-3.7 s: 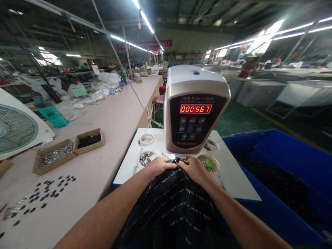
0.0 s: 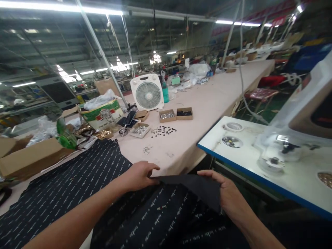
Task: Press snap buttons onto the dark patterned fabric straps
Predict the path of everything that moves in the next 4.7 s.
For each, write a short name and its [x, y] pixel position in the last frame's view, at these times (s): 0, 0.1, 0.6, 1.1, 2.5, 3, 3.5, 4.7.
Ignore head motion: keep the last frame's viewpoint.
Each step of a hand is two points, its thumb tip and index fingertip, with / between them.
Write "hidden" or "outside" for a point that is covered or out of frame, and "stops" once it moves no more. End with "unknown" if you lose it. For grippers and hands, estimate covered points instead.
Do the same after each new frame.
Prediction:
dark patterned fabric piece: [163, 214] [166, 214] [159, 222] [163, 215] hidden hidden [188, 186] [187, 233]
black snap button: hidden hidden hidden hidden hidden [165, 134] [164, 136] [192, 215]
left hand: [158, 181]/[160, 169] [161, 181]/[164, 180] [174, 200]/[177, 185] [166, 188]/[167, 191] unknown
right hand: [201, 179]/[198, 170] [207, 180]/[207, 161] [179, 193]/[176, 194] [176, 190]/[177, 192] [170, 162]/[168, 156] [166, 134]/[165, 136] [166, 137]/[165, 139] [199, 217]/[197, 205]

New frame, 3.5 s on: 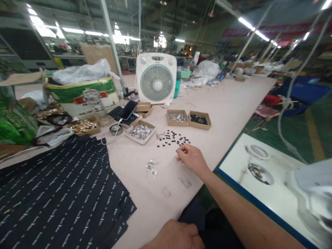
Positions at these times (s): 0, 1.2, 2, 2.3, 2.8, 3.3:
dark patterned fabric piece: [207, 239] outside outside outside outside outside
black snap button: [177, 151] outside outside hidden hidden hidden
right hand: [179, 153]/[178, 156] outside outside outside outside outside

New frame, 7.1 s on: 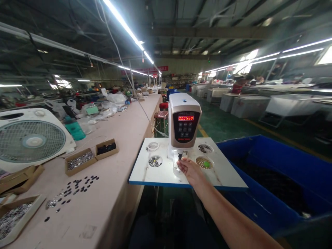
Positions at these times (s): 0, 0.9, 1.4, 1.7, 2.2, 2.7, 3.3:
dark patterned fabric piece: hidden hidden [183, 215] [180, 216] [180, 202] [180, 193] [180, 194]
right hand: [178, 160]/[184, 159] [180, 167]/[181, 163] [185, 229]/[173, 193] [183, 213]/[181, 201] [184, 174]/[187, 180] [182, 161]/[181, 165] [182, 160]/[181, 162]

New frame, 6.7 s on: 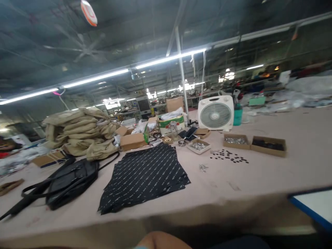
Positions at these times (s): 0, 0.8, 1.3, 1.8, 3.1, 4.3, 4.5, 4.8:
dark patterned fabric piece: [145, 176] [139, 178] [140, 177] [140, 180] [141, 180] [221, 243] outside outside

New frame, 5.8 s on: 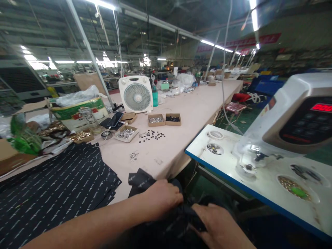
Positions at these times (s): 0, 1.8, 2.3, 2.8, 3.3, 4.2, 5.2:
dark patterned fabric piece: [169, 218] [186, 183] [185, 191] [185, 200] outside outside outside
black snap button: hidden hidden [165, 135] [170, 147] [197, 235] outside hidden
left hand: [177, 211]/[178, 205] [179, 192]/[179, 193] unknown
right hand: [198, 223]/[195, 225] [171, 151]/[170, 150] [167, 135]/[166, 137] [171, 146]/[171, 149] [201, 239]/[200, 229] outside outside/[197, 234]

